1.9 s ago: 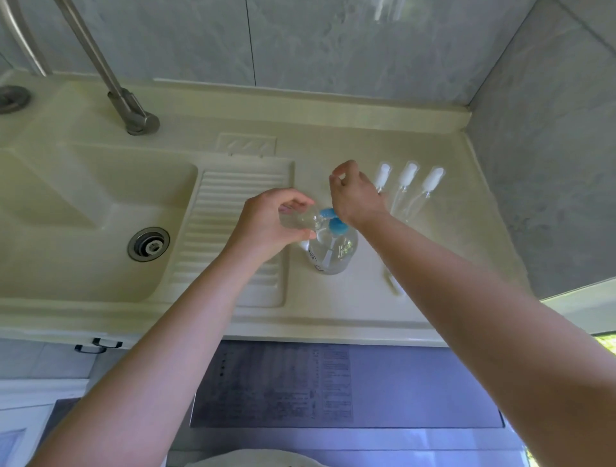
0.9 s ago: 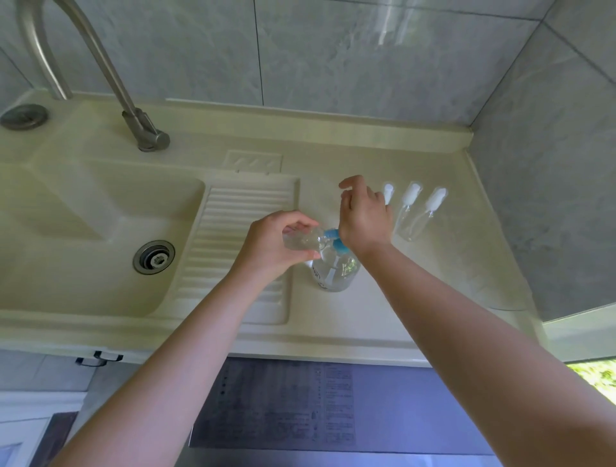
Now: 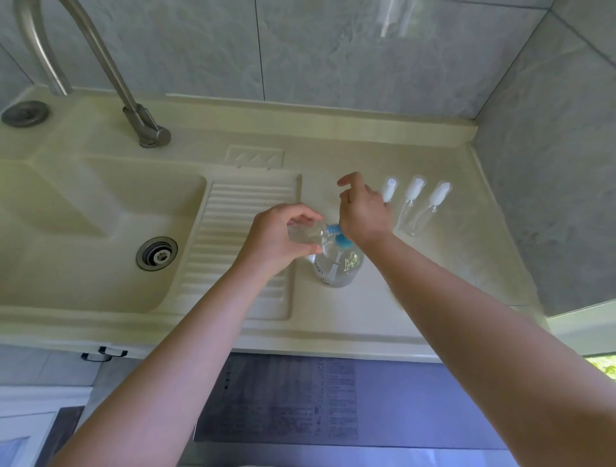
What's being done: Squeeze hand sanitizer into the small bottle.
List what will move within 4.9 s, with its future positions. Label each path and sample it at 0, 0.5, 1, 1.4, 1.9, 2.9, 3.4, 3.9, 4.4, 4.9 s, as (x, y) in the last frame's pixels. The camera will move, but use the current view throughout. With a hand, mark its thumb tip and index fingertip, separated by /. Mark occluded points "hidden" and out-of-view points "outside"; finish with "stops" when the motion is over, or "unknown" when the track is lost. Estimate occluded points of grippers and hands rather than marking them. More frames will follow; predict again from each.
right hand: (351, 196)/(343, 184) (352, 189)/(352, 183) (350, 186)/(346, 181) (346, 179)/(349, 177) (345, 181)/(346, 181) (333, 170)/(334, 168) (325, 176)/(325, 175) (340, 172)/(342, 176) (338, 184)/(340, 182) (336, 184)/(338, 181)

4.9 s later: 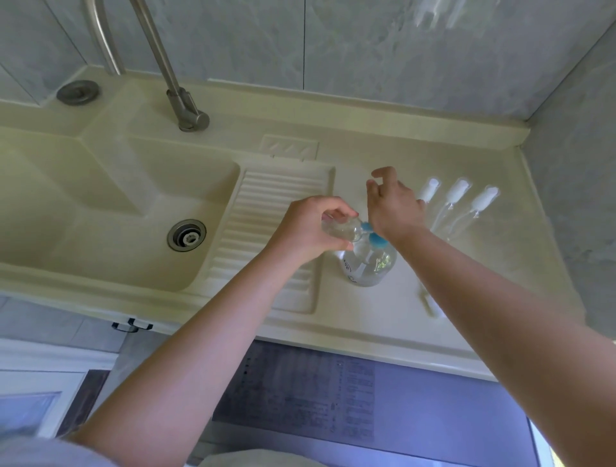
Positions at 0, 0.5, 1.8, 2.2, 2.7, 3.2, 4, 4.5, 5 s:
right hand: (374, 181)/(375, 178) (384, 174)/(384, 175) (393, 172)/(399, 164) (389, 175)/(395, 167) (388, 168)/(395, 161) (386, 170)/(392, 157) (372, 172)/(375, 165) (362, 176)/(363, 169) (383, 173)/(384, 172)

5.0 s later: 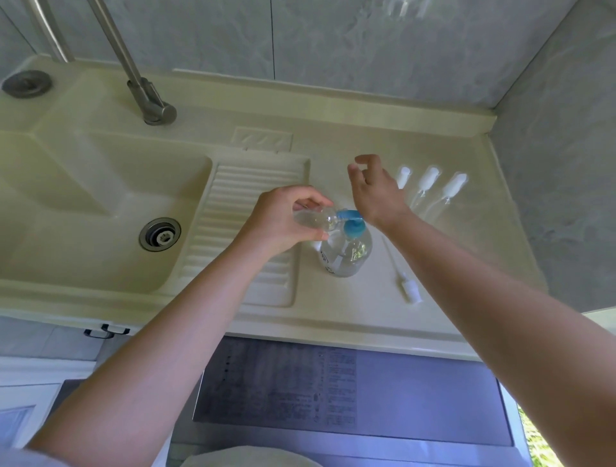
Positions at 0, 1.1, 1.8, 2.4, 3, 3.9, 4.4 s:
right hand: (355, 162)/(357, 162) (356, 168)/(362, 163) (358, 172)/(360, 167) (355, 165)/(366, 151) (344, 170)/(350, 155) (340, 166)/(340, 154) (356, 147)/(356, 142)

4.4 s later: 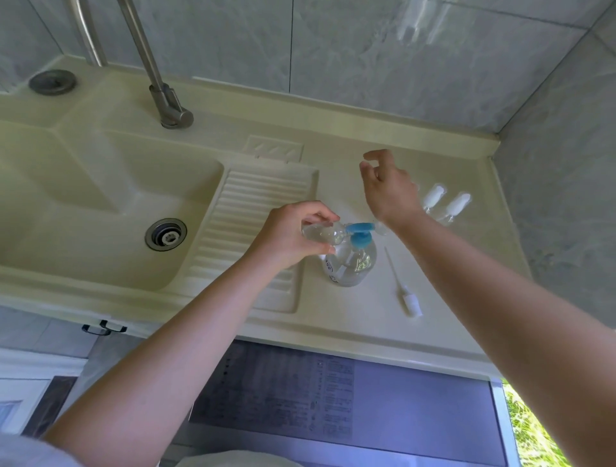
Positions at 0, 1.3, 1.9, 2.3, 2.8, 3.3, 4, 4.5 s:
right hand: (367, 162)/(367, 158) (367, 177)/(371, 159) (373, 187)/(373, 169) (373, 186)/(376, 167) (368, 182)/(372, 164) (377, 198)/(376, 162) (373, 192)/(371, 162) (372, 189)/(371, 164)

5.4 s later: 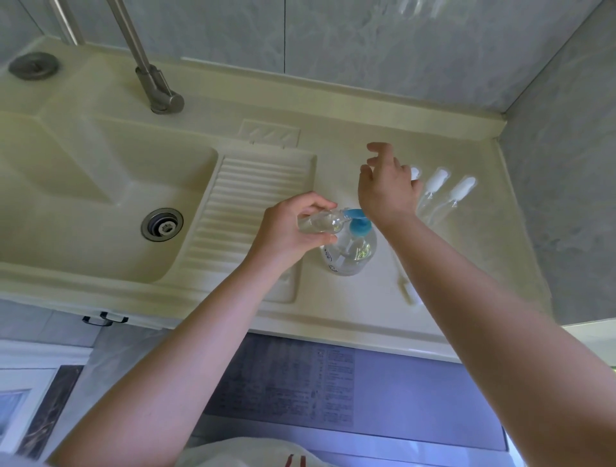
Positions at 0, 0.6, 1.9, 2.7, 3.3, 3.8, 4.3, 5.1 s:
right hand: (372, 167)/(373, 147) (378, 186)/(367, 152) (374, 177)/(373, 152) (375, 176)/(372, 154) (374, 182)/(370, 155) (371, 181)/(367, 152) (375, 173)/(371, 151) (368, 172)/(367, 160)

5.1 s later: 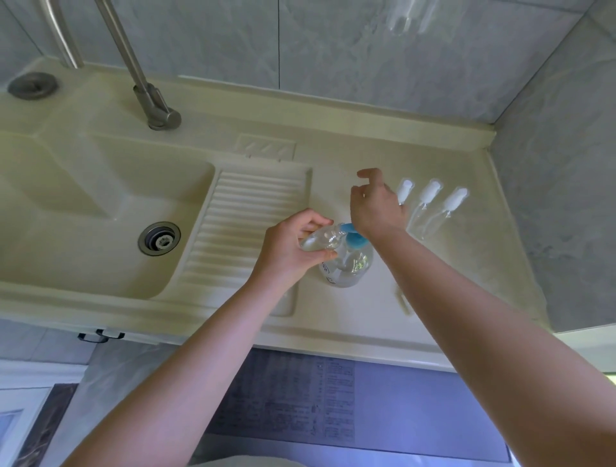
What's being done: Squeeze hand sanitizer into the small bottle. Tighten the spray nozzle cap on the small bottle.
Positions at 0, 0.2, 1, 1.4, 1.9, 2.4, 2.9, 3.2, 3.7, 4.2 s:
small clear bottle: (322, 240) (320, 240) (322, 239) (325, 242) (324, 254) (321, 271) (321, 277) (324, 277) (324, 282) (297, 271)
white spray nozzle cap with tube: (407, 302) (407, 302) (407, 302) (407, 302) (407, 302) (407, 302) (412, 307) (420, 308) (494, 313) (576, 368)
left hand: (338, 255)/(330, 227) (336, 256)/(330, 227) (338, 255)/(330, 227) (339, 257)/(331, 231) (339, 271)/(327, 246) (338, 279)/(321, 256) (339, 286)/(322, 262) (340, 288)/(325, 262) (343, 289)/(327, 260) (326, 280)/(305, 248)
right hand: (362, 184)/(361, 173) (366, 188)/(362, 171) (366, 193)/(362, 166) (372, 188)/(365, 169) (412, 217)/(408, 195) (401, 288)/(411, 265) (407, 305)/(409, 278) (410, 305)/(416, 279) (452, 262)/(466, 254) (475, 232)/(464, 242)

